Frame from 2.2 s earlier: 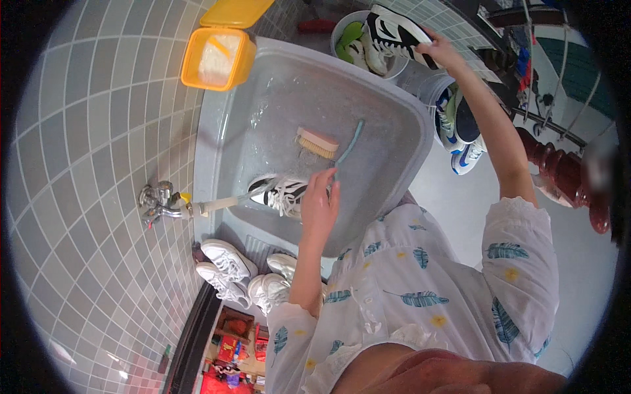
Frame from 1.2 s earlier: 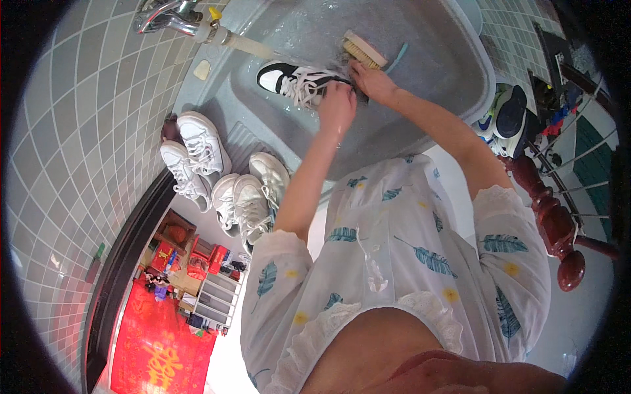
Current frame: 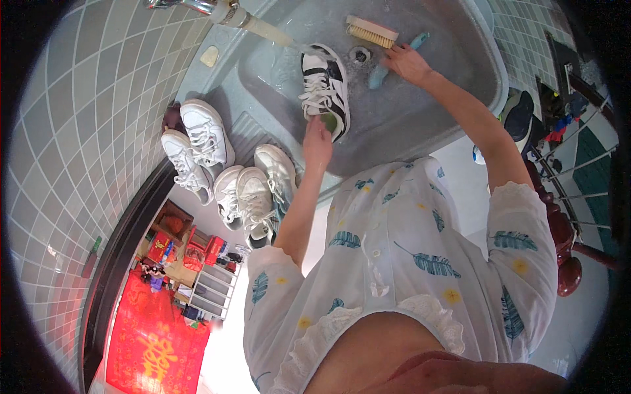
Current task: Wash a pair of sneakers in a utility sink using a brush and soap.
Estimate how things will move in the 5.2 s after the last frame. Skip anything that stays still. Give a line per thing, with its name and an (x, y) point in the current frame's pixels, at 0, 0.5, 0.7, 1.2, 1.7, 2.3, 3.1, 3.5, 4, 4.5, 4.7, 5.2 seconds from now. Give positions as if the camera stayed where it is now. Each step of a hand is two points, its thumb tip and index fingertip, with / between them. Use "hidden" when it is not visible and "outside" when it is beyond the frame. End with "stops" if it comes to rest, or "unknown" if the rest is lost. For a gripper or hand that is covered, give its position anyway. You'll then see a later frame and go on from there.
black and white sneaker: (323, 91) (314, 63) (320, 33) (331, 35) (331, 34) (327, 36) (326, 31) (332, 35) (330, 35) (336, 35) (342, 34) (334, 35)
blue long-handled brush: (396, 58) (370, 23) (369, 24) (352, 19) (333, 36) (332, 62) (347, 13) (345, 31) (332, 49) (337, 34) (345, 30) (339, 41)
left hand: (329, 130)/(326, 121) (301, 73)/(301, 67) (309, 35)/(306, 35) (324, 37)/(317, 35) (309, 34)/(307, 35) (311, 37)/(320, 37) (312, 32)/(328, 32) (316, 34)/(332, 35) (305, 36)/(322, 37) (309, 35)/(329, 37) (315, 32)/(332, 32) (310, 36)/(326, 38)
right hand: (394, 67)/(388, 61) (369, 26)/(376, 18) (369, 34)/(377, 14) (349, 38)/(350, 12) (332, 58)/(324, 31) (337, 82)/(328, 56) (341, 36)/(343, 10) (340, 57)/(341, 27) (330, 74)/(325, 46) (335, 66)/(330, 38) (340, 55)/(338, 26) (338, 64)/(340, 35)

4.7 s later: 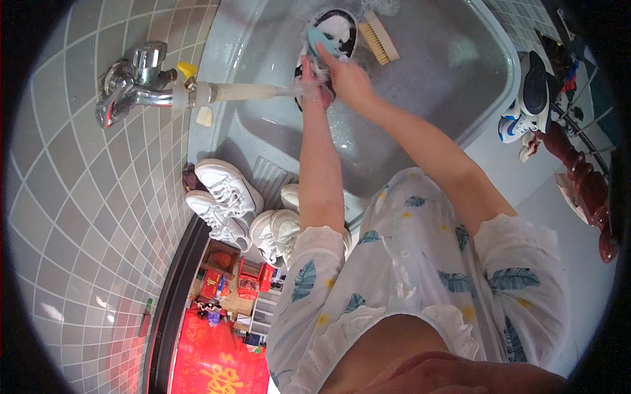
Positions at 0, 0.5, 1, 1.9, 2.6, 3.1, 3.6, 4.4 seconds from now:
black and white sneaker: (327, 51) (320, 55) (317, 58) (319, 58) (318, 59) (310, 63) (308, 65) (305, 68)
blue long-handled brush: (326, 51) (326, 65) (324, 62) (327, 99) (332, 92) (341, 63) (328, 53) (333, 98)
left hand: (299, 59)/(316, 52) (296, 65)/(313, 60) (289, 63)/(308, 53) (285, 68)/(309, 59) (316, 64)/(315, 66) (307, 69)/(309, 66) (302, 67)/(310, 63) (296, 73)/(301, 68)
right hand: (333, 76)/(319, 46) (334, 85)/(325, 55) (335, 85)/(321, 58) (333, 118)/(318, 91) (337, 112)/(333, 83) (342, 80)/(344, 53) (330, 79)/(325, 49) (340, 111)/(332, 83)

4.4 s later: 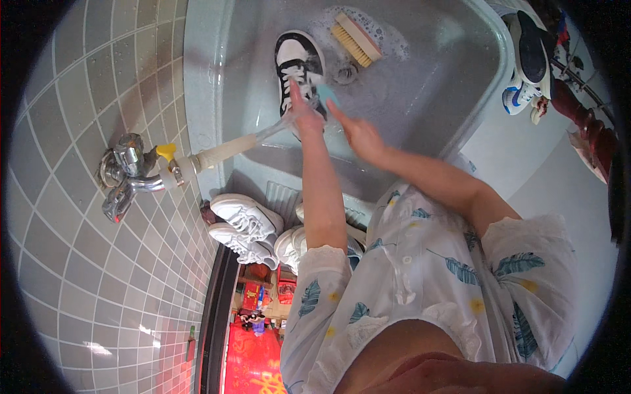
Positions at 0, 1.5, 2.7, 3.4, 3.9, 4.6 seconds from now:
black and white sneaker: (300, 77) (319, 91) (304, 78) (304, 80) stops
blue long-handled brush: (332, 104) (400, 38) (311, 53) (299, 54) (321, 118) (323, 122)
left hand: (290, 84)/(296, 76) (300, 82)/(313, 63) (300, 81)/(305, 74) (300, 81)/(308, 76) (280, 96)/(296, 84) (280, 101)/(300, 88)
right hand: (342, 116)/(328, 90) (407, 55)/(398, 28) (323, 72)/(306, 47) (321, 80)/(300, 54) (333, 127)/(318, 99) (336, 144)/(316, 119)

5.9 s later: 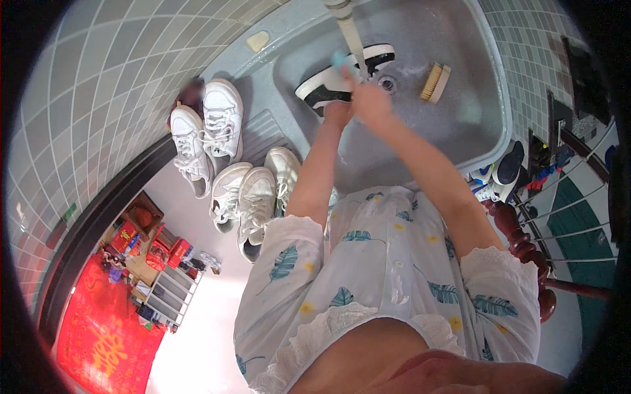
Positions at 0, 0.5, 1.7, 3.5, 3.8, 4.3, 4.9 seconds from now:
black and white sneaker: (340, 79) (361, 84) (353, 81) (380, 81) (372, 86) (376, 85) (373, 97)
blue long-handled brush: (348, 74) (359, 103) (341, 80) (409, 66) (390, 75) (398, 82) (402, 94)
left hand: (362, 96)/(349, 78) (367, 104)/(362, 96) (363, 101)/(358, 85) (377, 71)/(376, 51) (374, 75)/(372, 52) (378, 71)/(373, 46) (379, 71)/(376, 47)
right hand: (352, 99)/(340, 76) (373, 110)/(355, 86) (373, 83)/(338, 84) (396, 88)/(404, 67) (386, 88)/(391, 68) (398, 76)/(403, 62) (402, 105)/(410, 83)

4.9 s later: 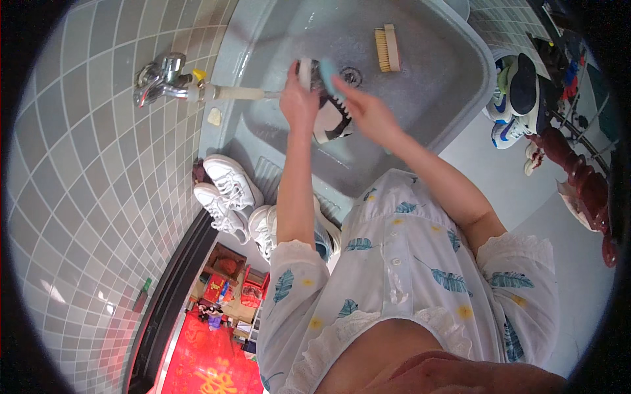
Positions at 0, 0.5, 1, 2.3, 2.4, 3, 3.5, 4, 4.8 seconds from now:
black and white sneaker: (326, 106) (298, 79) (318, 104) (327, 89) (326, 89) (310, 79) (320, 90) (323, 89) (327, 88)
blue long-handled brush: (339, 93) (349, 84) (351, 98) (358, 102) (357, 104) (366, 116) (325, 81) (336, 69) (348, 58)
left hand: (316, 81)/(297, 63) (295, 104)/(265, 89) (308, 119)/(277, 108) (294, 81)/(279, 76) (293, 82)/(278, 78) (291, 107)/(265, 96) (312, 134)/(292, 105) (310, 132)/(296, 101) (312, 136)/(298, 105)
right hand: (347, 101)/(338, 78) (349, 87)/(337, 59) (352, 105)/(338, 79) (364, 110)/(349, 86) (363, 114)/(349, 90) (376, 128)/(361, 102) (338, 100)/(321, 76) (344, 87)/(336, 63) (346, 85)/(338, 59)

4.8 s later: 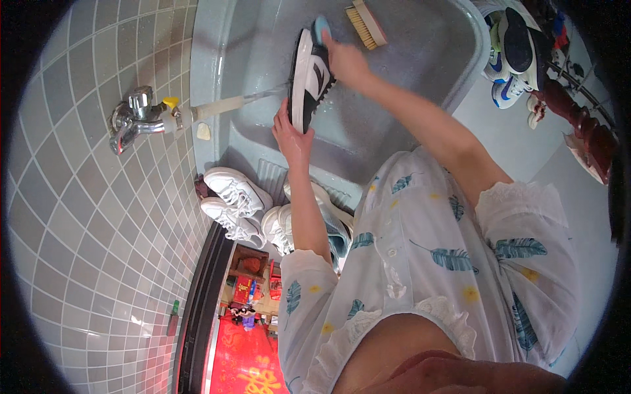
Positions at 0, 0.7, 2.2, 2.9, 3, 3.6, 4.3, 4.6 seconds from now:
black and white sneaker: (312, 78) (311, 80) (318, 78) (278, 66) (277, 68) (291, 80) (293, 72) (296, 78)
blue long-handled brush: (326, 42) (316, 89) (353, 59) (280, 115) (271, 113) (299, 70) (278, 75) (293, 61)
left hand: (307, 129)/(285, 102) (309, 127)/(287, 101) (326, 95)/(290, 52) (246, 104)/(247, 100) (239, 104)/(243, 98) (285, 120)/(281, 114) (291, 95)/(294, 89) (301, 92)/(292, 88)
right hand: (330, 70)/(317, 45) (332, 84)/(312, 61) (344, 61)/(324, 38) (307, 117)/(274, 96) (295, 124)/(264, 102) (306, 89)/(289, 61) (295, 89)/(271, 69) (298, 77)/(284, 56)

